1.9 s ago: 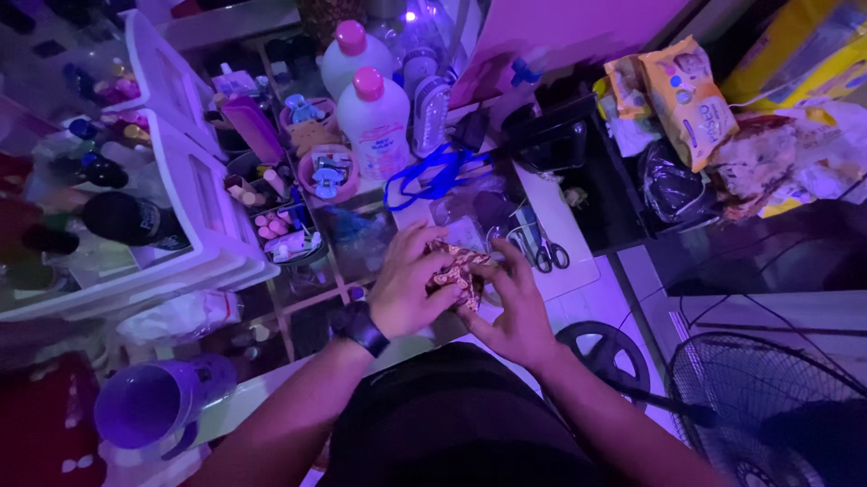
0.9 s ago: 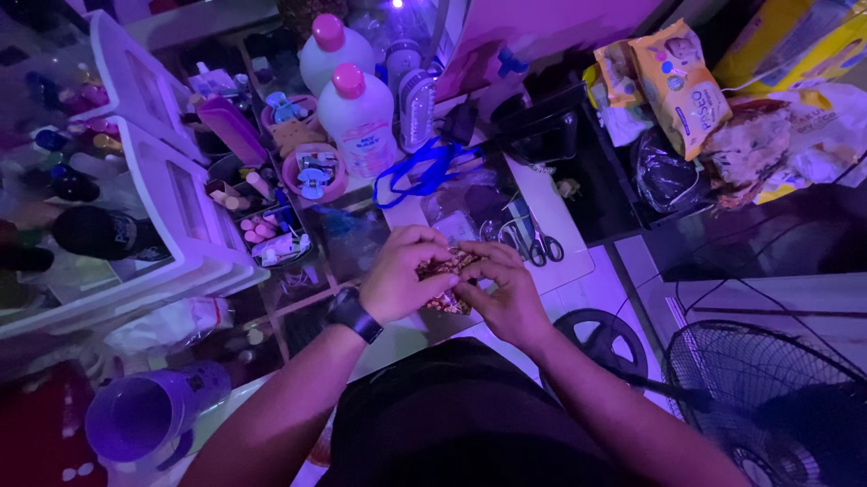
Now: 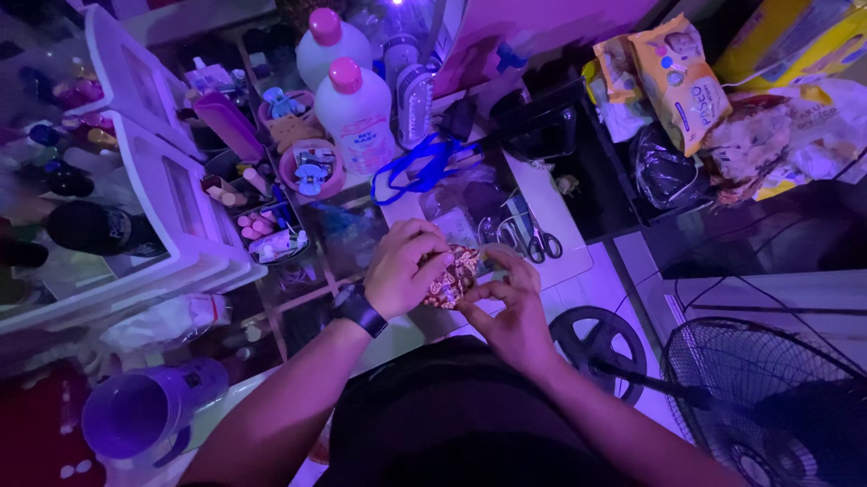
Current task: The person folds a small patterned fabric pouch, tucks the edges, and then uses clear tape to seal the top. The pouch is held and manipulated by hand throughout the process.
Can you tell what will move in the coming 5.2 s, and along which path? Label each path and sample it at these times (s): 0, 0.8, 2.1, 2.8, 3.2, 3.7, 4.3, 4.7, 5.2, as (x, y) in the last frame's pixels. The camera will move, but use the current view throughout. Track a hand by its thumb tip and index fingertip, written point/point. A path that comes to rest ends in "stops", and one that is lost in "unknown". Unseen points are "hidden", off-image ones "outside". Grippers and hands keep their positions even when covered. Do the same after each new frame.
small brown patterned pouch: (450, 277) (450, 282) (431, 273) (433, 272) (410, 265) (402, 265) (411, 268) (426, 269) (448, 269)
left hand: (448, 260)/(444, 253) (449, 262)/(446, 253) (421, 300)/(414, 266) (407, 300)/(399, 288) (405, 306)/(395, 295) (398, 304)/(397, 289) (400, 304)/(394, 296) (399, 303)/(392, 296) (440, 291)/(432, 273)
right hand: (464, 310)/(470, 300) (461, 267)/(461, 263) (447, 263)/(447, 260) (446, 270)/(449, 262) (402, 306)/(395, 286) (409, 304)/(380, 288) (435, 296)/(439, 281) (447, 288)/(438, 247) (457, 287)/(456, 281)

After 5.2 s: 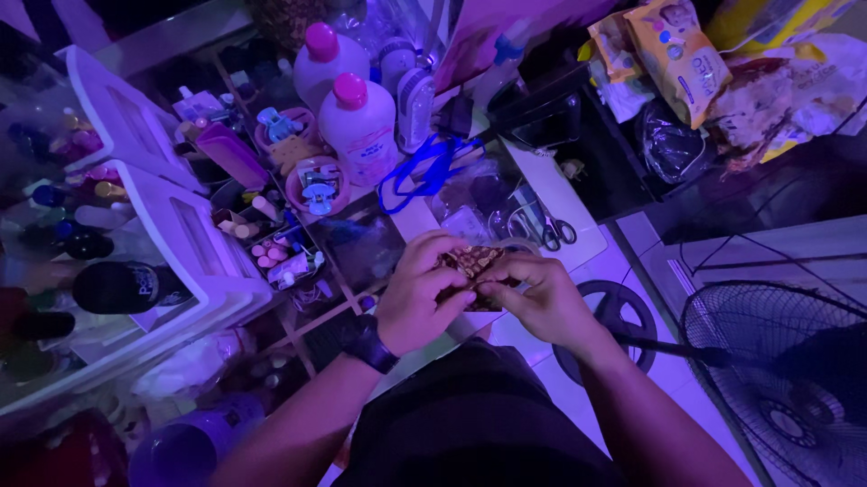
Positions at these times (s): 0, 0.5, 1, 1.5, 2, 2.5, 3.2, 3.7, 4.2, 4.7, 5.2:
left hand: (469, 298)/(459, 281) (470, 292)/(461, 271) (468, 288)/(458, 276) (467, 278)/(461, 253) (466, 276)/(458, 237) (461, 270)/(449, 238) (449, 261)/(424, 225) (466, 272)/(447, 230) (465, 273)/(448, 233) (464, 273)/(451, 242) (471, 281)/(457, 258)
right hand: (485, 291)/(482, 286) (482, 299)/(480, 271) (482, 280)/(484, 270) (476, 272)/(478, 262) (475, 262)/(490, 233) (473, 258)/(484, 235) (489, 270)/(491, 251) (494, 284)/(509, 252) (498, 263)/(496, 271) (588, 297)/(583, 293) (708, 270)/(720, 256)

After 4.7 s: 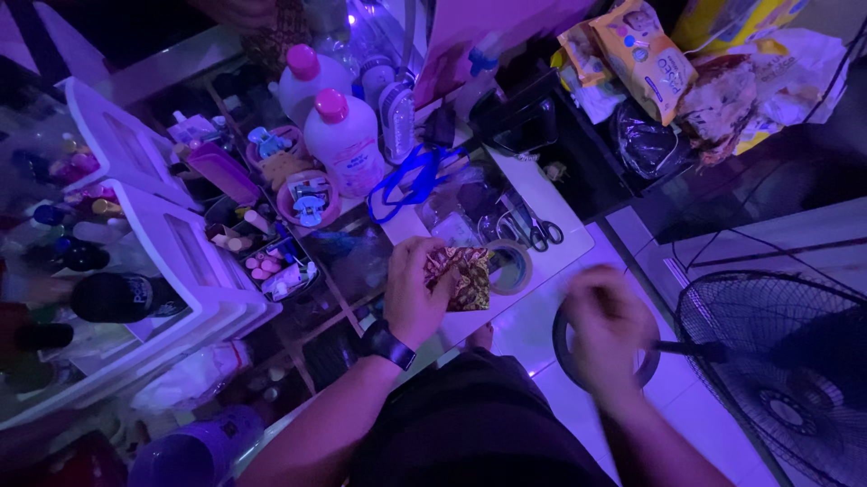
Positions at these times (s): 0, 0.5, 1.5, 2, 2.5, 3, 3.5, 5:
left hand: (451, 273)/(437, 243) (458, 280)/(443, 258) (450, 293)/(439, 276) (440, 302)/(427, 289) (429, 308)/(420, 302) (426, 323)/(420, 304) (434, 307)/(435, 299) (461, 258)/(455, 239)
right hand: (572, 290)/(567, 287) (687, 258)/(698, 243) (462, 279)/(459, 280) (464, 278)/(465, 276) (463, 275)/(462, 274) (487, 279)/(476, 288) (466, 284)/(464, 253) (476, 255)/(473, 253)

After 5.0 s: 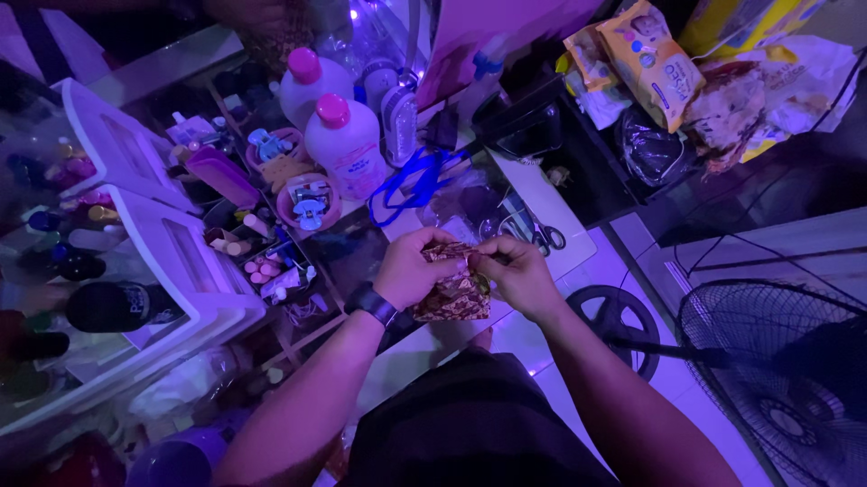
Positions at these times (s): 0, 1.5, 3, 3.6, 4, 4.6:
left hand: (462, 264)/(455, 244) (431, 251)/(432, 247) (426, 258)/(430, 253) stops
right hand: (477, 260)/(474, 258) (471, 241)/(461, 237) (449, 256)/(444, 248) (439, 258)/(437, 249) (436, 259)/(441, 255) (438, 254)/(443, 246)

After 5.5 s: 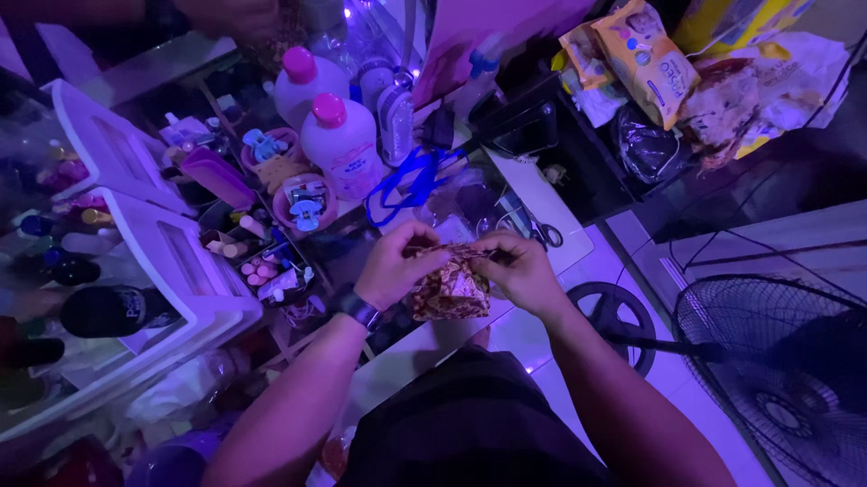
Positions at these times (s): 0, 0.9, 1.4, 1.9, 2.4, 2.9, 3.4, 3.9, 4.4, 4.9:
left hand: (444, 257)/(438, 245) (459, 253)/(458, 244) (451, 267)/(449, 249) (438, 270)/(449, 259) (437, 285)/(449, 275) (437, 291)/(447, 279) (438, 293)/(449, 281) (437, 293)/(448, 282) (428, 289)/(444, 254) (428, 288)/(438, 265)
right hand: (475, 264)/(472, 251) (479, 267)/(475, 251) (483, 264)/(480, 256) (482, 272)/(472, 261) (484, 276)/(472, 260) (482, 276)/(475, 258) (480, 277)/(475, 261) (483, 280)/(479, 265) (480, 279)/(467, 253) (482, 288)/(461, 274)

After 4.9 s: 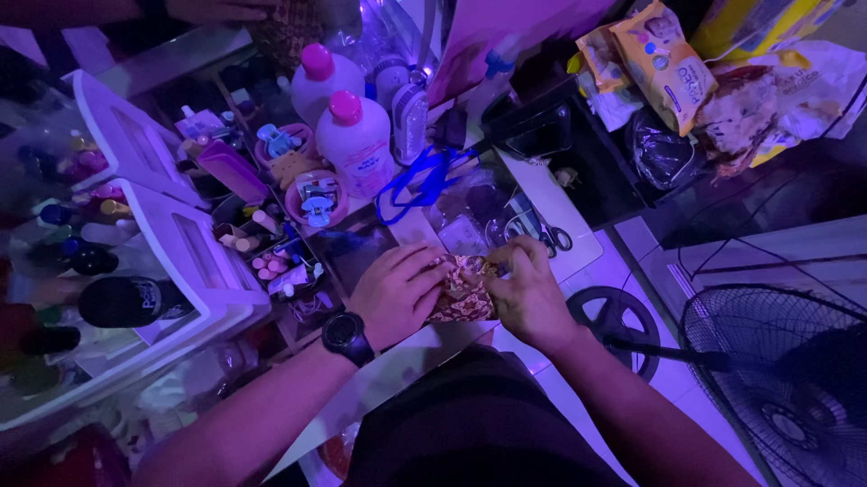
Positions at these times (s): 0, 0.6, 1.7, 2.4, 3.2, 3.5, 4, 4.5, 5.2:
left hand: (436, 291)/(447, 268) (434, 295)/(448, 274) (440, 280)/(452, 263) (458, 279)/(451, 262) (452, 289)/(453, 275) (446, 292)/(458, 285) (461, 324)/(453, 304) (462, 321)/(441, 313) (459, 319)/(460, 292)
right hand: (489, 292)/(469, 277) (506, 301)/(477, 282) (498, 304)/(483, 289) (494, 312)/(489, 273) (481, 323)/(477, 303) (481, 329)/(485, 298) (477, 321)/(483, 289) (476, 318)/(482, 303) (474, 328)/(482, 283)

